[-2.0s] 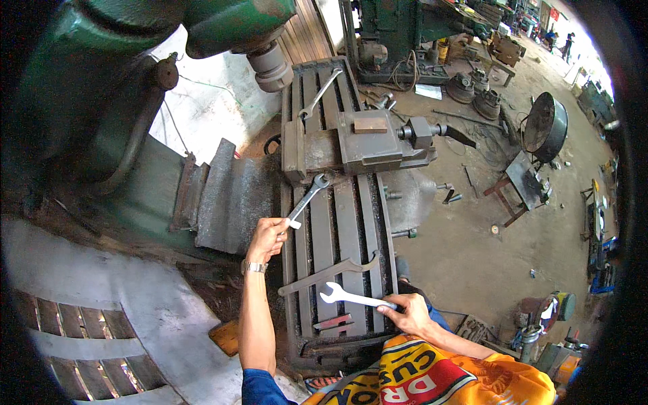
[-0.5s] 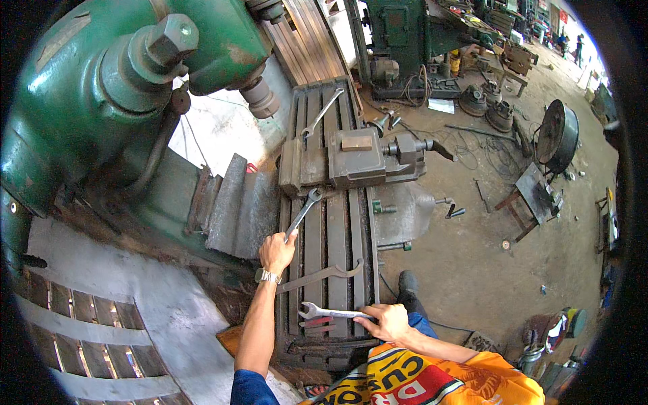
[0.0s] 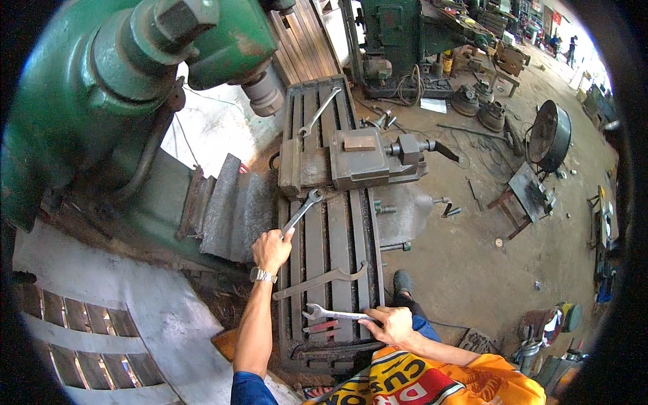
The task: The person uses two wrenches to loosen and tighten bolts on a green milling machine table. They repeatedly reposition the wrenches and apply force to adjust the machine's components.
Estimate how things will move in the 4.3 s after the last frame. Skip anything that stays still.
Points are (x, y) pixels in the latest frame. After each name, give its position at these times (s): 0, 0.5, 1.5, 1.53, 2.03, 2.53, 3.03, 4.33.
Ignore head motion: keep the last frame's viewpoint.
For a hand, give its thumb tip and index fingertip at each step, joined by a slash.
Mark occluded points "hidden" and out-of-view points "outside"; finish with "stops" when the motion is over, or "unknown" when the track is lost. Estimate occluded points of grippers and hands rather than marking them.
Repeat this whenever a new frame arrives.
silver combination wrench: (346, 316) (347, 314) (349, 293) (347, 292) (304, 313) (311, 309) (274, 315) (247, 280)
left hand: (293, 230)/(279, 243) (294, 233)/(284, 245) (248, 251)/(260, 247) (246, 255)/(257, 249) (297, 322)/(301, 295) (300, 309)/(307, 294) (263, 308)/(274, 297) (252, 280)/(253, 275)
right hand: (361, 323)/(367, 315) (361, 322)/(367, 315) (364, 316)/(357, 316) (362, 316)/(355, 317) (327, 330)/(320, 318) (330, 327)/(325, 317) (317, 340)/(308, 328) (338, 331)/(333, 323)

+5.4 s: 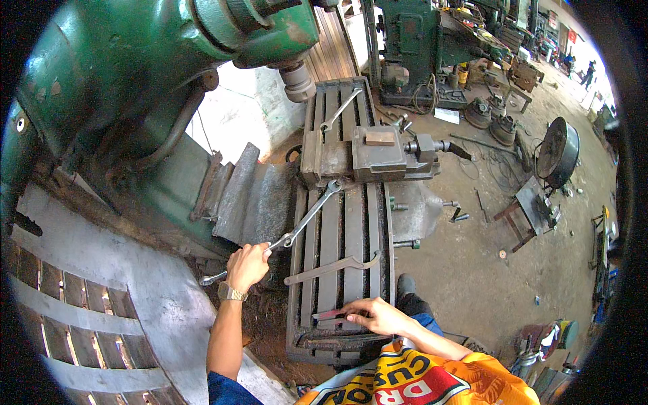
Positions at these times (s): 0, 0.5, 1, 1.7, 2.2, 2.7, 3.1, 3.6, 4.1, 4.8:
silver combination wrench: (246, 262) (246, 260) (257, 261) (253, 266) (262, 272) (280, 275) (278, 274) (251, 272) (290, 315) (318, 313)
left hand: (267, 253)/(266, 247) (269, 251)/(266, 247) (273, 253)/(271, 249) (241, 281)/(232, 282) (253, 289)/(247, 297) (279, 300)/(277, 304) (274, 301)/(274, 304) (238, 296)/(232, 290) (264, 342)/(262, 337) (269, 312)/(279, 290)
right hand: (349, 319)/(344, 313) (347, 321)/(341, 314) (350, 320)/(344, 312) (353, 316)/(348, 310) (352, 317)/(347, 310) (352, 318)/(346, 311) (355, 318)/(348, 311) (358, 316)/(354, 309) (347, 304)/(345, 277) (354, 324)/(352, 320)

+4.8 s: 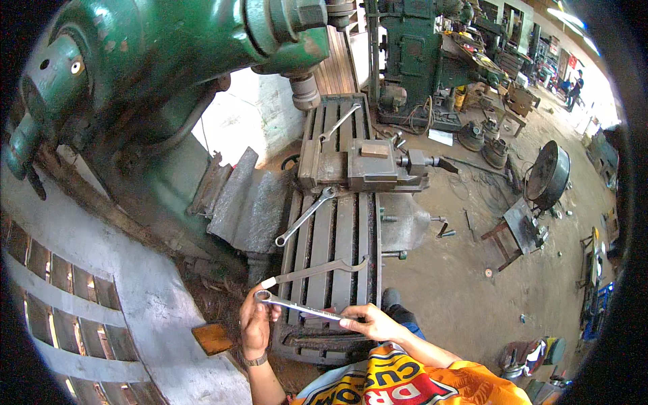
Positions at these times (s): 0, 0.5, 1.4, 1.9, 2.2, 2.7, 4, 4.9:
silver combination wrench: (305, 217) (305, 217) (306, 214) (289, 230) (288, 249) (327, 275) (334, 285) (333, 284)
silver combination wrench: (307, 310) (294, 309) (328, 295) (325, 294) (332, 295) (326, 285) (350, 214) (342, 214)
left hand: (260, 304)/(271, 285) (304, 314)/(307, 294) (293, 235)/(286, 231) (266, 237)/(267, 226) (258, 250)/(257, 227) (304, 263)/(309, 239) (292, 280)/(292, 266) (286, 289)/(287, 279)
right hand: (341, 324)/(339, 321) (325, 323)/(325, 323) (350, 316)/(351, 317) (353, 316)/(356, 313) (355, 303)/(358, 294) (339, 293)/(337, 269) (358, 230)/(351, 213) (346, 225)/(346, 222)

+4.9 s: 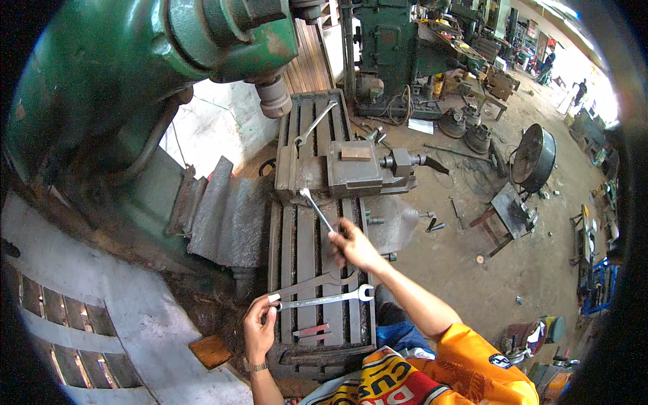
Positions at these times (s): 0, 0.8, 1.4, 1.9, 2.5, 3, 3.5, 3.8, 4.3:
silver combination wrench: (326, 223) (325, 230) (333, 229) (332, 232) (296, 227) stops
left hand: (275, 308)/(275, 297) (282, 311)/(283, 301) (289, 307)/(291, 298) (279, 315)/(279, 305) (273, 304)/(272, 292) (267, 267)/(267, 253) (281, 254)/(277, 240) stops
right hand: (331, 236)/(331, 230) (325, 230)/(317, 233) (334, 229)/(327, 235) (332, 234)/(330, 243) (292, 227)/(287, 231) (288, 225)/(282, 228) (290, 226)/(281, 228) (291, 225)/(281, 227) (288, 226)/(284, 236)

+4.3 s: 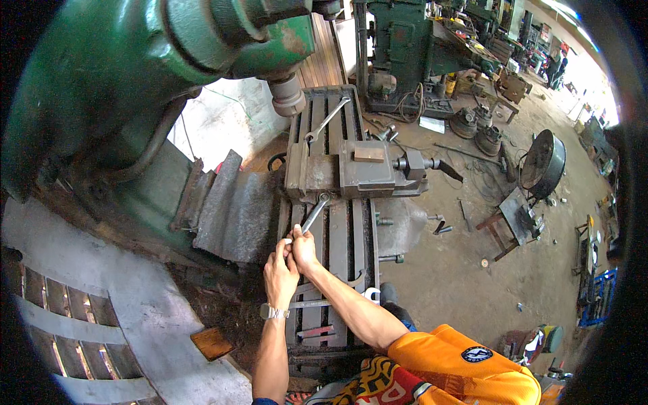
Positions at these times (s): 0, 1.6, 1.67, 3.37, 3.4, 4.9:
silver combination wrench: (324, 303) (308, 310) (302, 310) (256, 276) stops
left hand: (290, 256)/(286, 239) (287, 333)/(281, 317) (289, 334)/(283, 316) (243, 293)/(249, 281) (244, 292)/(250, 280) (240, 300)/(229, 300)
right hand: (296, 224)/(291, 234) (338, 325)/(337, 316) (331, 329)/(327, 322) (321, 335)/(315, 333) (321, 335)/(315, 332) (444, 170)/(440, 165)

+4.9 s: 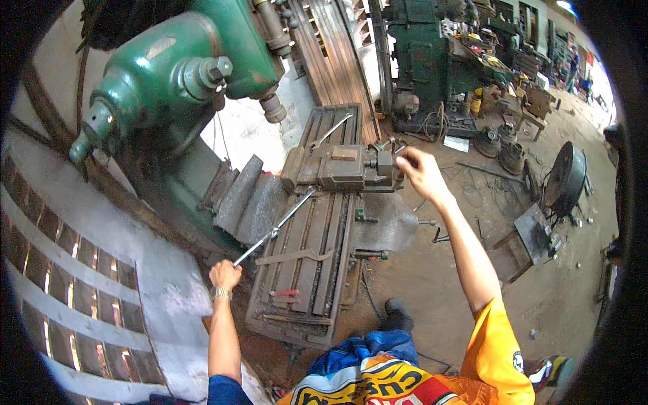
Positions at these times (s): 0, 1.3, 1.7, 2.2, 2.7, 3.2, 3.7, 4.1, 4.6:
left hand: (239, 267)/(231, 267) (237, 267)/(230, 271) (237, 270)/(230, 274) (235, 274)/(229, 278) (233, 271)/(227, 274) (234, 273)/(226, 275) (246, 279)/(239, 281) (243, 278)/(238, 282) (241, 278)/(237, 283)
right hand: (398, 162)/(400, 160) (388, 182)/(376, 153) stops

